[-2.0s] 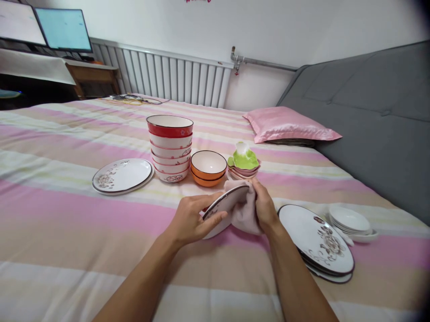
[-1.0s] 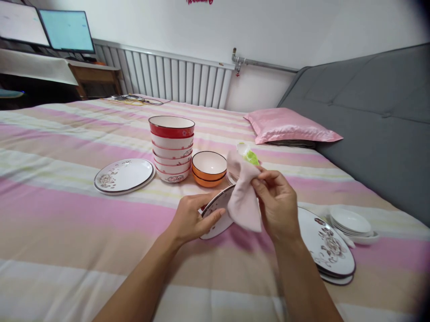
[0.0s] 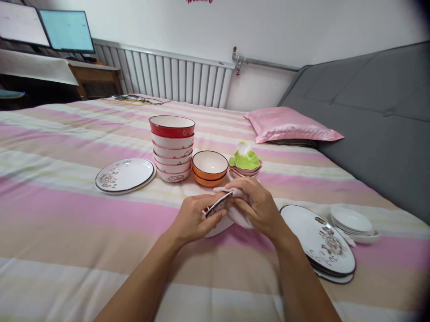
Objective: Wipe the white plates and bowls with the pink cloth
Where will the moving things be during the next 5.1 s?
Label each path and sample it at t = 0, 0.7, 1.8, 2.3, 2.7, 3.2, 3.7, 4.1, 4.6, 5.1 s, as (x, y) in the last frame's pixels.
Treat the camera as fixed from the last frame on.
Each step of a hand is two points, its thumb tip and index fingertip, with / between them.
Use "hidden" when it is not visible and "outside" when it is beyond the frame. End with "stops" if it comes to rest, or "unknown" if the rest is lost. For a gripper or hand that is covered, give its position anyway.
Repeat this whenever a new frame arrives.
white floral plate with dark rim: (219, 211) (220, 208) (216, 204) (215, 199) (209, 192) (207, 193) (197, 197) (167, 211) (187, 229) (215, 278)
pink cloth: (238, 206) (244, 202) (236, 203) (241, 200) (240, 203) (237, 207) (219, 221) (202, 233) (240, 222) (261, 263)
left hand: (225, 212)/(227, 207) (213, 201)/(216, 202) (210, 198)/(217, 189) (206, 190)/(210, 185) (194, 184)/(191, 192) (195, 181)/(187, 182) (192, 179)/(186, 177) (159, 182)/(166, 184) (166, 206)/(183, 203) (186, 250)/(186, 229)
right hand: (232, 197)/(226, 188) (240, 191)/(235, 180) (235, 196)/(225, 186) (238, 192)/(233, 181) (237, 195)/(234, 185) (233, 198)/(230, 188) (212, 212)/(212, 195) (200, 225)/(195, 209) (254, 216)/(250, 209) (288, 264)/(283, 245)

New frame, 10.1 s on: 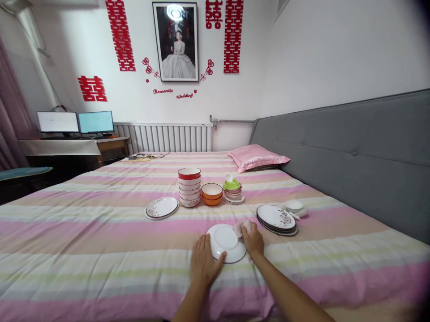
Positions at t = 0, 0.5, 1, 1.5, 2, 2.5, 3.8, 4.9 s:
pink cloth: (241, 230) (240, 228) (241, 226) (243, 228) (242, 228) (239, 229) (220, 251) (220, 236)
left hand: (222, 252)/(209, 234) (223, 250)/(211, 234) (225, 249)/(213, 234) (226, 249)/(214, 233) (226, 249)/(215, 233) (224, 248)/(214, 234) (210, 247)/(212, 241) (213, 245)/(211, 241)
right hand: (244, 225)/(248, 225) (243, 223)/(247, 223) (245, 222)/(248, 223) (246, 222)/(249, 223) (246, 222)/(249, 222) (241, 223)/(241, 217) (218, 255)/(212, 251) (217, 231)/(214, 229)

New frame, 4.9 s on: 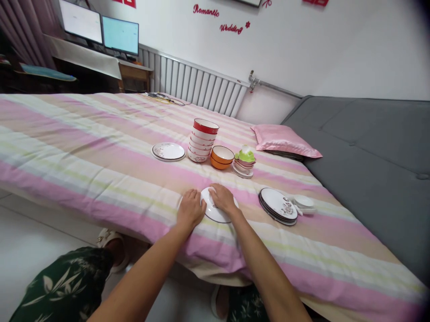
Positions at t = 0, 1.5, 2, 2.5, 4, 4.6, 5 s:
pink cloth: (212, 194) (209, 195) (213, 209) (229, 202) (226, 209) (215, 194) (205, 204)
right hand: (211, 189)/(209, 187) (208, 190)/(206, 190) (211, 211)/(209, 202) (230, 194)/(228, 192) (226, 208)/(224, 200) (214, 188)/(212, 187) (203, 196)/(198, 192)

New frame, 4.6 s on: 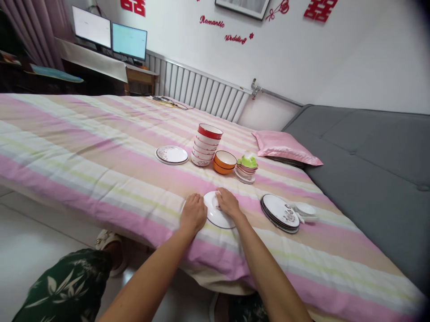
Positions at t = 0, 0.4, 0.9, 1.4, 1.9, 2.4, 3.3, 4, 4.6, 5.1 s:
pink cloth: (218, 199) (209, 209) (219, 217) (233, 207) (217, 197) (207, 212) (231, 219) (218, 199) (205, 212) (208, 222)
right hand: (218, 193)/(215, 191) (207, 200)/(202, 196) (218, 220)/(215, 209) (234, 202)/(233, 199) (216, 193)/(212, 191) (205, 205)/(200, 198) (233, 215)/(235, 207) (217, 194)/(216, 190) (204, 206)/(198, 197) (208, 223)/(204, 208)

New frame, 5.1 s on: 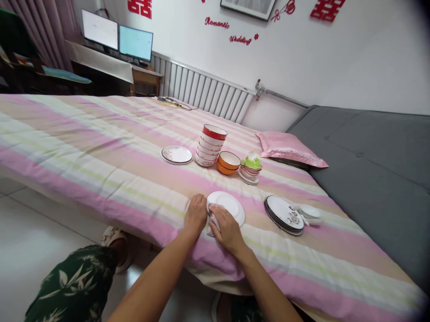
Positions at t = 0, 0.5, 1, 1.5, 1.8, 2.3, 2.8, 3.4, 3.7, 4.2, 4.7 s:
pink cloth: (212, 221) (231, 225) (237, 207) (220, 199) (211, 203) (221, 198) (235, 203) (235, 222) (225, 220) (213, 210) (224, 198)
right hand: (212, 222)/(209, 207) (234, 224)/(233, 211) (240, 202)/(239, 199) (217, 196)/(213, 191) (209, 201)/(203, 194) (217, 194)/(216, 192) (233, 198)/(235, 198) (235, 221)/(238, 210) (225, 229)/(221, 215) (213, 206)/(207, 202) (225, 193)/(222, 193)

